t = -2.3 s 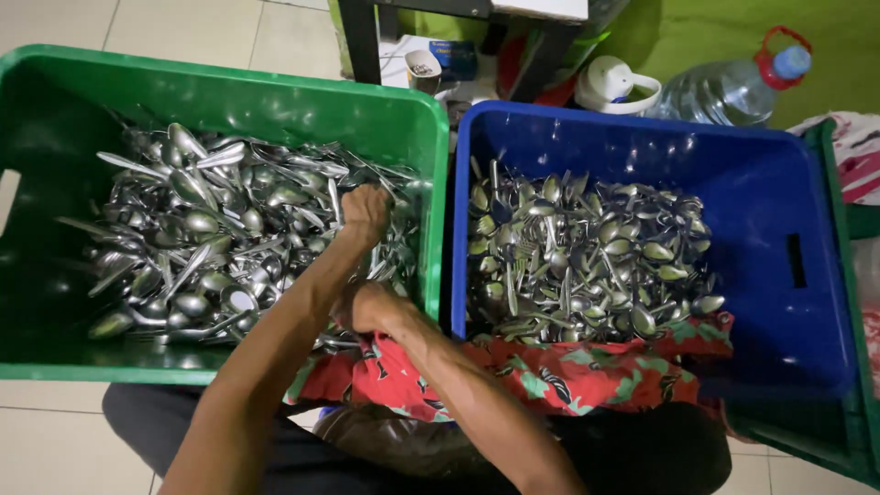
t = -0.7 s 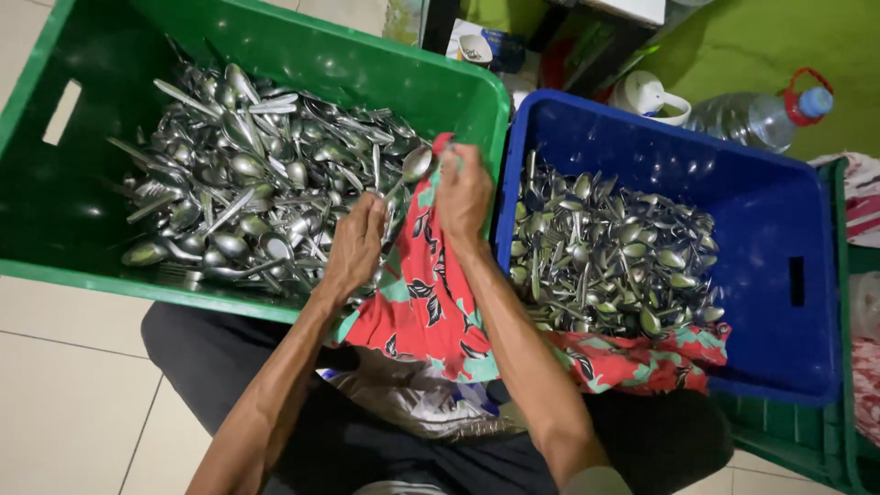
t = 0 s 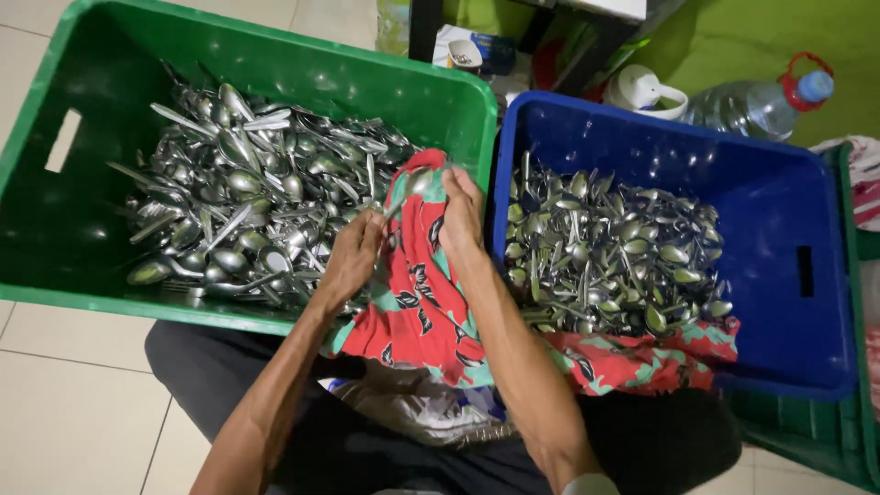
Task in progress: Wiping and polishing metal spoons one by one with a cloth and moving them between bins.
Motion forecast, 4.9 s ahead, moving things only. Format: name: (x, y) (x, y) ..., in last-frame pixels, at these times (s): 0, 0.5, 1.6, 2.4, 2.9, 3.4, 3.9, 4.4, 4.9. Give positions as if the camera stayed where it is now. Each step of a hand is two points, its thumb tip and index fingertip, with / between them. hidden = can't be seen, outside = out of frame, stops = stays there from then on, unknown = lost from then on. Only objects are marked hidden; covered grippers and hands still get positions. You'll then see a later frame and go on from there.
red floral cloth: (432, 319) (431, 318) (429, 329) (432, 334) (433, 340) (427, 358) (431, 343) stops
small bunch of metal spoons: (399, 202) (389, 197) (394, 194) (376, 200) (366, 203) (359, 205) (353, 206) (357, 191) (365, 194)
left hand: (378, 219)/(388, 240) (373, 213)/(379, 228) (379, 217)/(387, 247) (388, 164)/(395, 143) (335, 155)/(362, 154) (364, 173)/(388, 171) (331, 155)/(363, 148) (360, 154)/(381, 149) (342, 152)/(402, 143)
right hand: (448, 168)/(445, 164) (455, 169)/(451, 162) (398, 175)/(399, 171) (376, 204)/(370, 216) (381, 220)/(375, 233) (382, 231)/(372, 193) (369, 228)/(375, 220) (364, 225)/(361, 200) (368, 218)/(369, 198)

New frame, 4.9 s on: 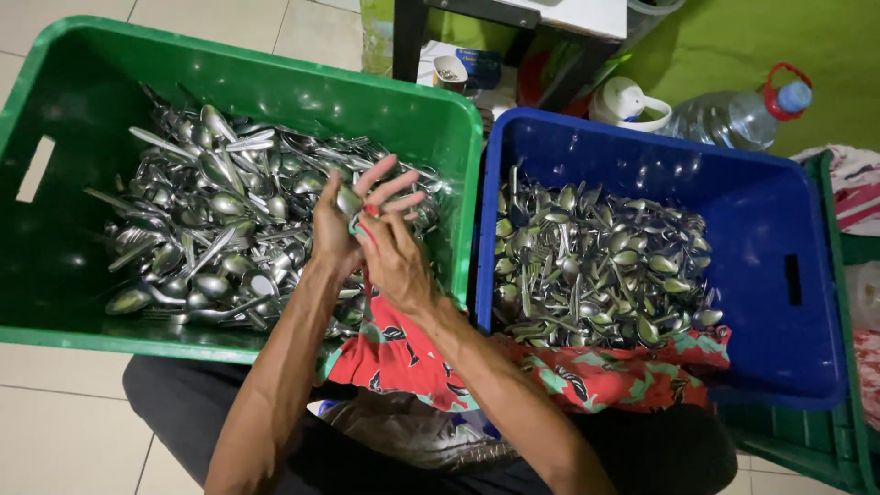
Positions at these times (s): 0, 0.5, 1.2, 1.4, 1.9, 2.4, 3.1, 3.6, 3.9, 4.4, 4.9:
small bunch of metal spoons: (355, 210) (380, 213) (384, 245) (375, 238) (366, 221) (374, 240) (351, 215) (442, 169) hidden hidden hidden
left hand: (330, 169)/(391, 158) (365, 170)/(398, 168) (367, 174)/(399, 170) (356, 172)/(403, 171) (328, 170)/(375, 184) (351, 178)/(384, 184) (336, 178)/(349, 199) (386, 138)/(384, 118) (316, 147)/(315, 143) (320, 163)/(317, 167) (234, 135)/(249, 127)
right hand: (358, 235)/(359, 215) (381, 213)/(388, 192) (395, 217)/(396, 199) (378, 212)/(388, 205) (389, 210)/(384, 199) (382, 221)/(375, 212) (365, 245)/(371, 207) (373, 292)/(377, 292) (376, 292)/(381, 297) (383, 292)/(381, 303) (373, 291)/(379, 295)

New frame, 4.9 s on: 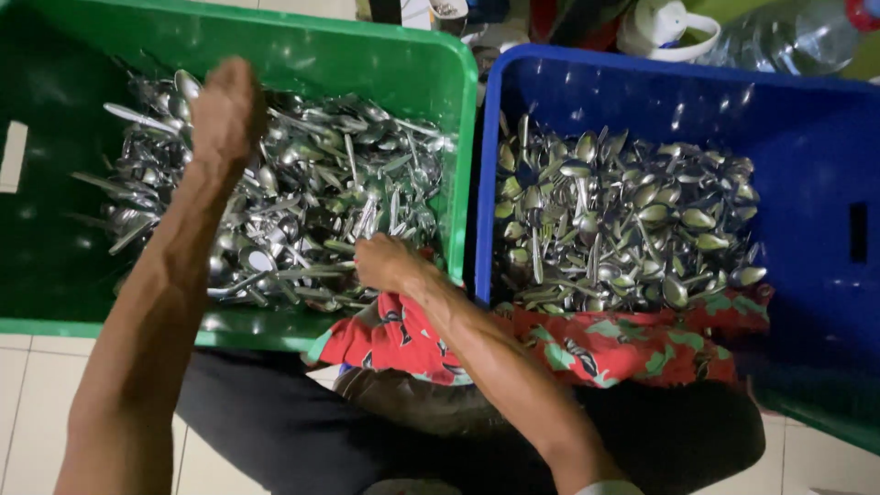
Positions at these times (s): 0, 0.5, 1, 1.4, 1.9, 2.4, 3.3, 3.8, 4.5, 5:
red floral cloth: (421, 346) (421, 342) (419, 342) (416, 341) (422, 337) (415, 318) (415, 323) (412, 328) (414, 312) (409, 321)
small bunch of metal spoons: hidden hidden hidden hidden hidden (315, 164) (338, 186) (345, 187) (316, 218) (346, 183)
left hand: (203, 103)/(218, 93) (327, 199)/(321, 191) (326, 167)/(328, 184) (363, 135)/(356, 145) (354, 172)/(352, 162) (303, 193)/(318, 204) (322, 201)/(333, 221) (324, 207)/(336, 227) (308, 201)/(332, 211) (326, 206)/(344, 231)
right hand: (362, 267)/(370, 269) (362, 267)/(371, 272) (360, 263)/(365, 267) (361, 263)/(363, 266) (363, 253)/(368, 249) (394, 176)/(415, 154) (361, 163)/(360, 154) (358, 175)/(356, 164) (417, 142)/(423, 112) (377, 157)/(372, 127)

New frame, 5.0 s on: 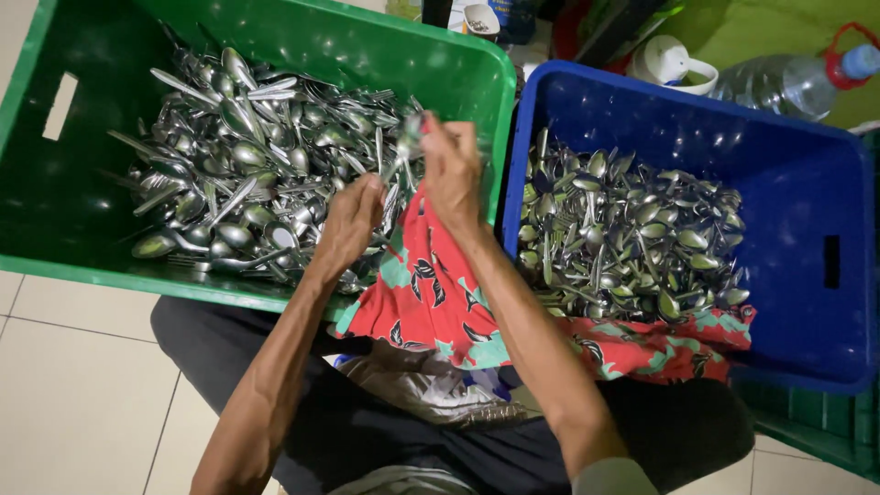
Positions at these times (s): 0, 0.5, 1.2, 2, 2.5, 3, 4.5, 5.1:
small bunch of metal spoons: (395, 162) (403, 178) (359, 143) (434, 168) (378, 170) (344, 182) (369, 189) (386, 196)
left hand: (374, 182)/(386, 209) (393, 199)/(383, 201) (347, 171)/(359, 183) (435, 224)/(422, 188) (361, 111)/(401, 130) (280, 108)/(313, 133) (368, 193)/(385, 177) (384, 196)/(396, 218)
right hand: (426, 141)/(426, 112) (423, 142)/(416, 126) (436, 145)/(433, 145) (432, 165)/(439, 165) (387, 190)/(379, 184) (385, 215)/(385, 229) (409, 164)/(413, 147) (390, 190)/(390, 183)

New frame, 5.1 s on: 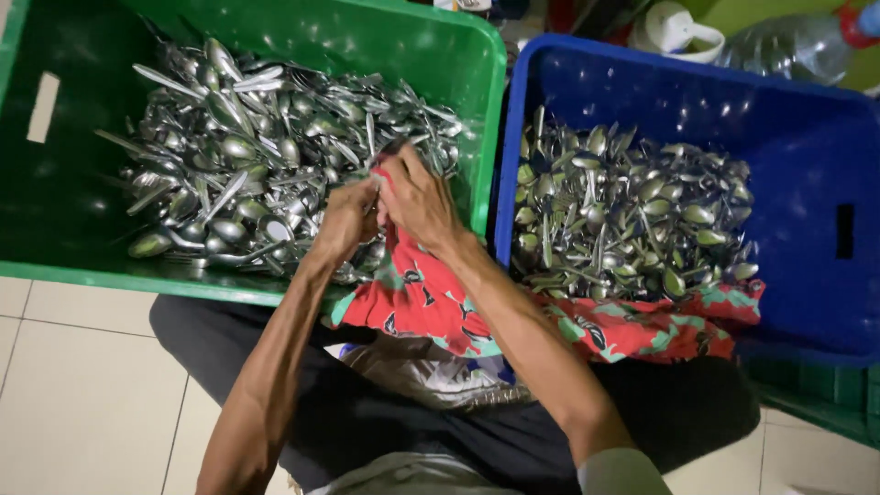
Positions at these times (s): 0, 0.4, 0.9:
left hand: (374, 185)/(388, 208) (366, 185)/(375, 170) (370, 185)/(378, 192)
right hand: (379, 178)/(380, 172) (410, 158)/(403, 132) (384, 163)/(376, 139)

